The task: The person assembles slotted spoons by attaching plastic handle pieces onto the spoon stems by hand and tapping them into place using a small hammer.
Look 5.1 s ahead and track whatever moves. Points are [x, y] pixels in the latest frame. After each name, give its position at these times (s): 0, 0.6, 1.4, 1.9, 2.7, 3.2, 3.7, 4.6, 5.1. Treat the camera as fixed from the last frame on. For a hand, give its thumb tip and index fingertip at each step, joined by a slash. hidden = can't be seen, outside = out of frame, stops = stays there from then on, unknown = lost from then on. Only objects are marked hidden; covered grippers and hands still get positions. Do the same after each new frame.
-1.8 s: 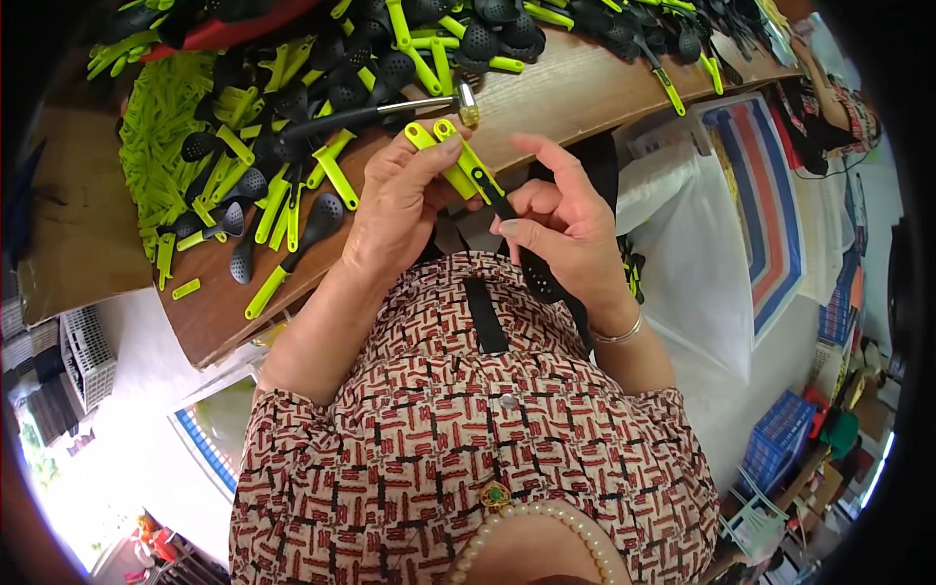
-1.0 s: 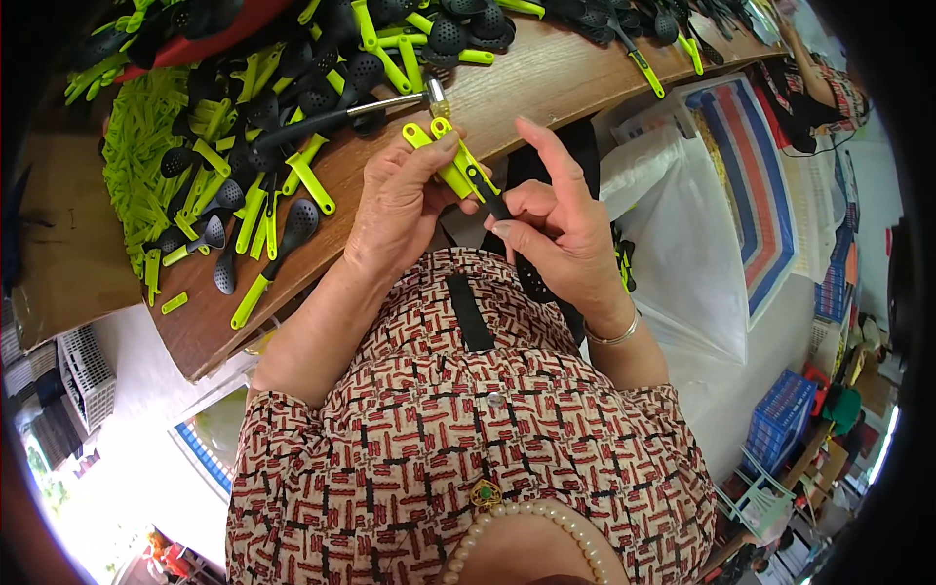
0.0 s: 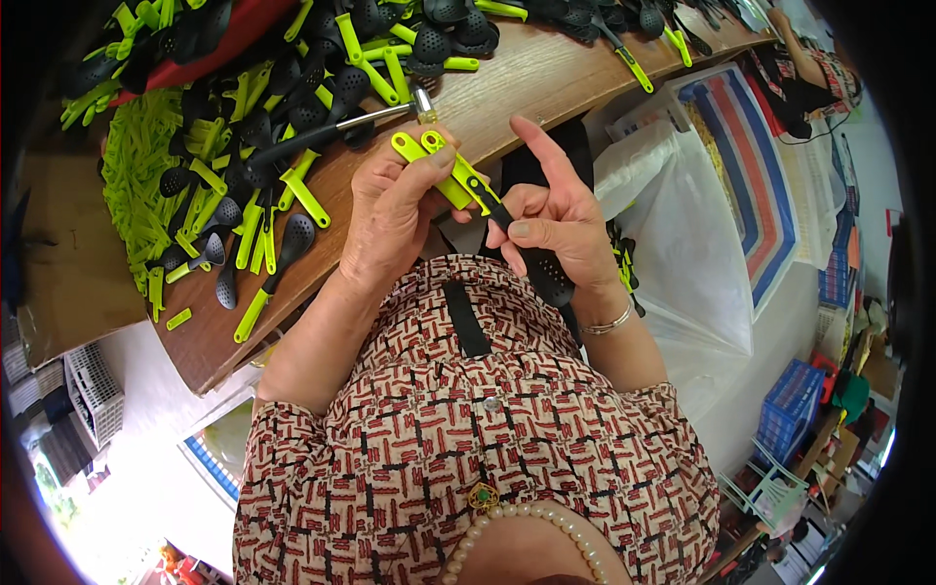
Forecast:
black slotted spoon: [531, 256] [536, 257] [516, 238] [533, 208] [544, 188] [544, 192] [525, 190] [520, 202] [526, 208]
green plastic handle piece: [430, 170] [441, 172] [444, 154] [401, 157] [168, 318] stops
green plastic handle piece: [461, 170] [468, 176] [467, 156] [514, 133] [523, 114] [526, 119] [500, 118] [481, 132] hidden
left hand: [441, 152]/[452, 140] [455, 159]/[460, 145] [454, 143]/[464, 129] [404, 157]/[409, 132] [182, 321]/[171, 304] [168, 315]/[157, 302] [152, 321]/[144, 319] [460, 137]/[472, 132] [474, 134]/[482, 127]
right hand: [514, 228]/[515, 122] [523, 230]/[521, 124] [504, 217]/[502, 144] [525, 195]/[516, 157] [535, 169]/[526, 133] [537, 171]/[530, 138] [519, 167]/[507, 139] [508, 178]/[496, 158] [507, 175]/[496, 161]

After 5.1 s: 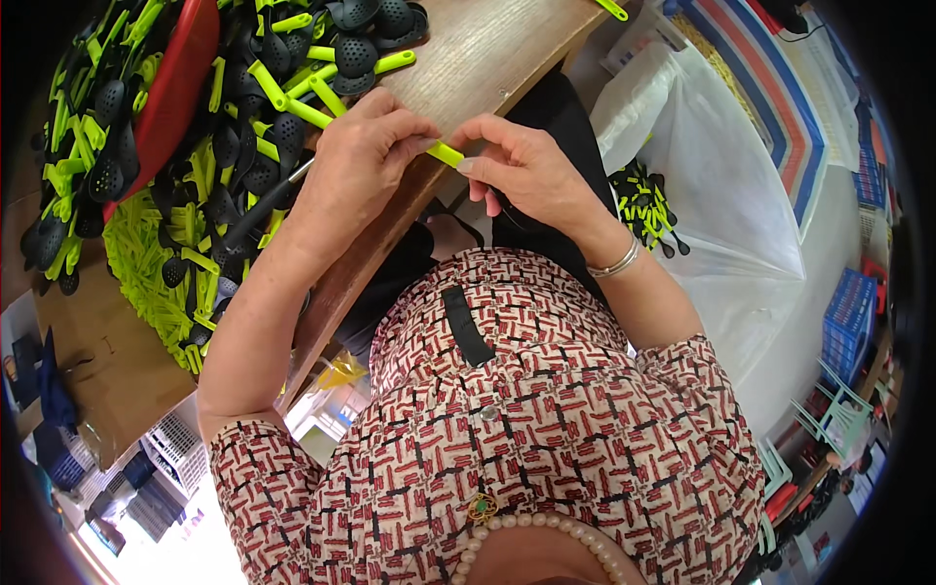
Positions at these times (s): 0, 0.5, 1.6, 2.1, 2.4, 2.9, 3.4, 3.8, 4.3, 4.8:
black slotted spoon: [500, 196] hidden hidden hidden hidden hidden [503, 270] stops
green plastic handle piece: hidden hidden [433, 179] [430, 200] [435, 194] [416, 187] [412, 199] [418, 185] stops
green plastic handle piece: [436, 149] [441, 152] [428, 187] [427, 209] [433, 202] [412, 199] [397, 223] [385, 215] [371, 213] [379, 215]
left hand: [418, 141]/[425, 130] [427, 148]/[425, 135] [412, 198]/[415, 163] [417, 220]/[408, 186] [413, 214]/[409, 187] [403, 196]/[390, 152] [390, 212]/[372, 156] [366, 216]/[361, 187] [334, 207]/[349, 201] [355, 212]/[360, 203]
right hand: [470, 169]/[455, 156] [459, 166]/[462, 155] [463, 195]/[486, 194] [480, 214]/[483, 184] [474, 207]/[482, 189] [466, 212]/[464, 184] [459, 244]/[429, 227] [462, 232]/[434, 217] [465, 221]/[438, 220] [466, 222]/[439, 221]

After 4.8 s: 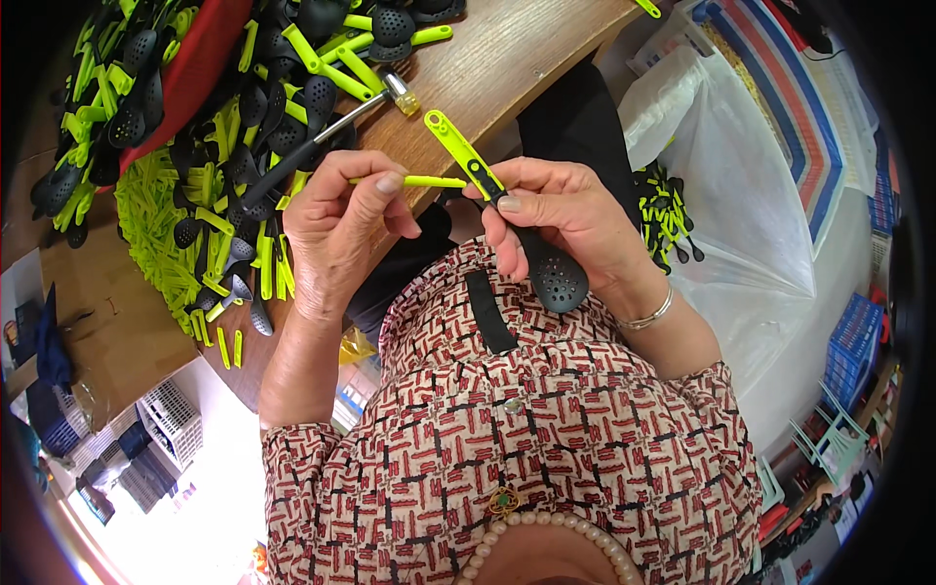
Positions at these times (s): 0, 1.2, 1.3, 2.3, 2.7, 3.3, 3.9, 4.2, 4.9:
black slotted spoon: [537, 252] [515, 226] [530, 235] [472, 197] [402, 200] [441, 197] [447, 208] [474, 206] [553, 129]
green plastic handle piece: [464, 152] [440, 153] [405, 115] stops
green plastic handle piece: [412, 181] [363, 138] [337, 174] [233, 381] [198, 362] [256, 385] hidden hidden hidden
left hand: [388, 176]/[393, 168] [368, 152]/[354, 116] [403, 199]/[402, 166] [238, 385]/[249, 383] [204, 371]/[209, 361] [258, 389]/[265, 387] [286, 349]/[286, 341] [300, 341]/[300, 334] [286, 262]/[274, 243]
right hand: [501, 196]/[472, 194] [480, 194]/[458, 187] [487, 216]/[464, 206] [437, 210]/[461, 201] [388, 218]/[408, 229] [390, 168]/[418, 187] [396, 181]/[421, 195] [425, 177]/[449, 194] [529, 100]/[514, 118]

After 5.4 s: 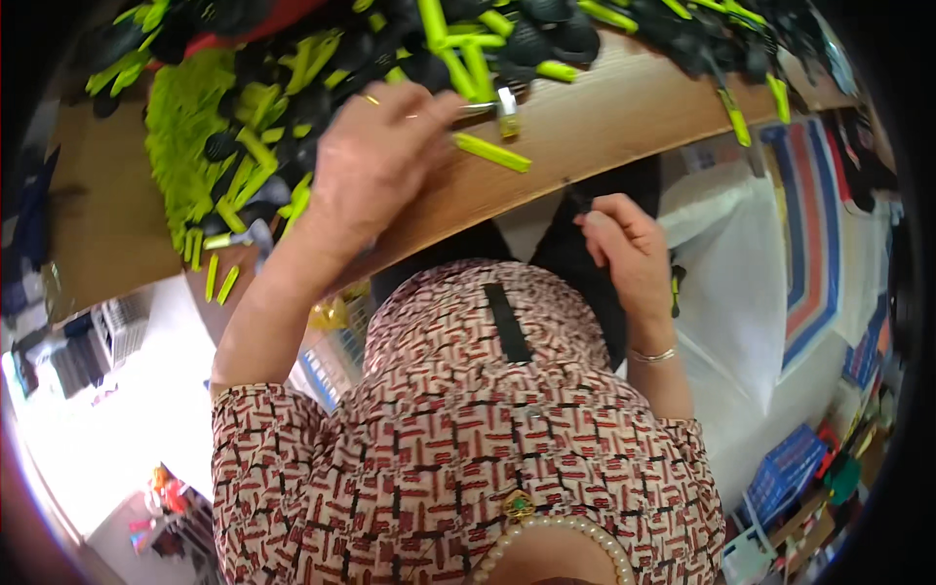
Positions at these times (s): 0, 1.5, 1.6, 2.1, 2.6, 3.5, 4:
black slotted spoon: [585, 208] [480, 219] [481, 217] [459, 213] [509, 209] [501, 190] hidden
left hand: [434, 139]/[448, 109] [262, 102]/[268, 86] [258, 103]/[261, 87] [267, 104]/[274, 89] [223, 94]/[225, 81] [410, 139]/[404, 119] [210, 131]/[195, 105]
right hand: [587, 214]/[581, 219] [474, 221]/[476, 220] [473, 220]/[475, 219] [461, 218]/[461, 215] [492, 184]/[482, 188] [503, 199]/[491, 172] [434, 196]/[416, 173]

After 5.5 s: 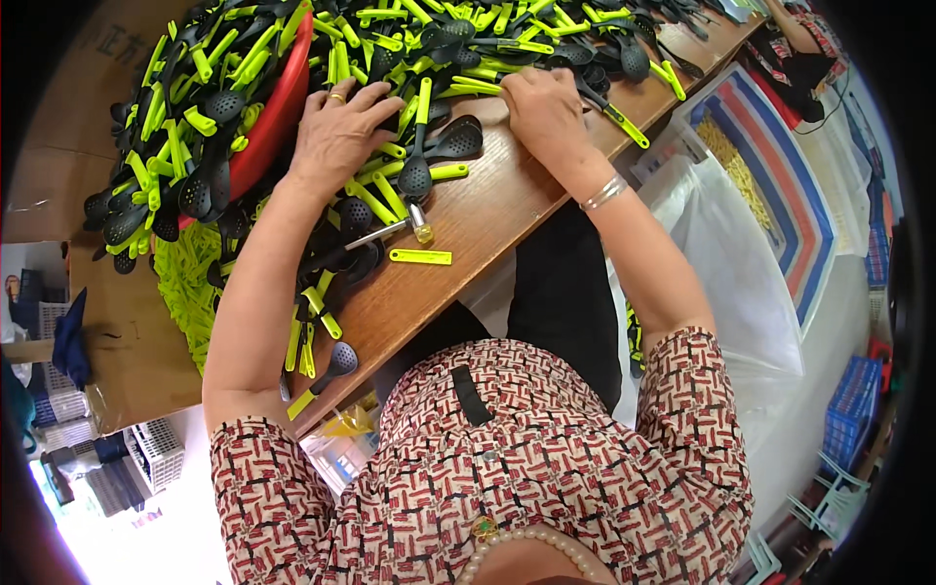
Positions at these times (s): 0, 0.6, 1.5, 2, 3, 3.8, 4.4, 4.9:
black slotted spoon: hidden [529, 241] [522, 287] [532, 316] [571, 253] [574, 251] [561, 259] [561, 259]
green plastic handle: hidden [495, 220] [489, 273] [487, 281] [522, 186] [522, 193] [512, 194] [507, 198]
small hammer with black grip: [348, 246] [348, 246] [348, 246] [348, 246] [348, 246] [339, 246] [448, 247] [447, 259]
left hand: [392, 134]/[401, 98] [475, 220]/[482, 205] [463, 278]/[486, 258] [462, 286]/[493, 269] [327, 378]/[309, 359] [314, 267]/[310, 247] [419, 278]/[414, 265] [428, 284]/[421, 263]
right hand: [511, 94]/[510, 96] [526, 239]/[530, 239] [507, 294]/[511, 286] [509, 277]/[491, 296] [545, 208]/[546, 233] [541, 209]/[544, 232] [535, 218]/[530, 239] [531, 218]/[528, 238]

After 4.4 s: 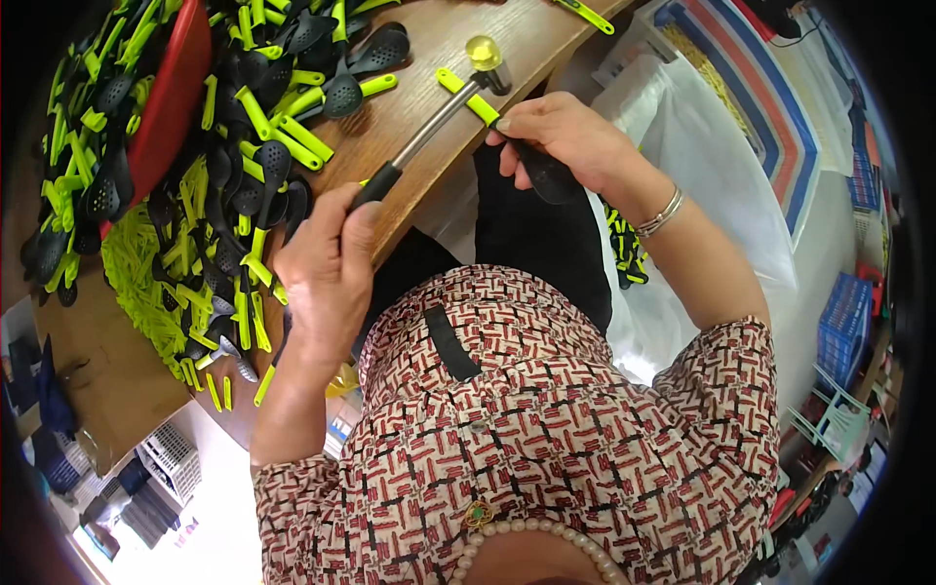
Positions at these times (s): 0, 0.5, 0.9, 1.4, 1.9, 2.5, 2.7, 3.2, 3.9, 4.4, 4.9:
green plastic handle piece: [353, 189] [353, 189] [353, 189] [353, 189] [353, 189] [353, 189] [353, 189] [353, 189] [353, 189] [339, 175] [292, 87]
small hammer with black grip: [395, 165] [394, 181] [415, 177] [401, 174] [412, 171] [348, 230] [343, 247] [328, 216] stops
slotted spoon with green handle: [570, 4] [570, 4] [570, 4] [570, 4] [570, 4] [483, 5] [468, 14] [464, 41] [476, 73] [462, 79] [444, 83]
left hand: [367, 211]/[359, 196] [379, 217]/[366, 193] [396, 211]/[387, 186] [380, 213]/[372, 188] [390, 211]/[377, 189] [342, 269]/[327, 241] [336, 277]/[320, 257] [329, 206]/[339, 180] [320, 171]/[319, 165] [320, 178]/[322, 164] [272, 106]/[275, 92]
right hand: [500, 120]/[497, 145] [495, 121]/[494, 145] [500, 120]/[499, 142] [507, 116]/[507, 143] [620, 33]/[623, 27] [530, 4]/outside [506, 9]/[484, 2] [484, 34]/[469, 20] [493, 73]/[488, 57] [479, 80]/[479, 66] [461, 84]/[464, 75]

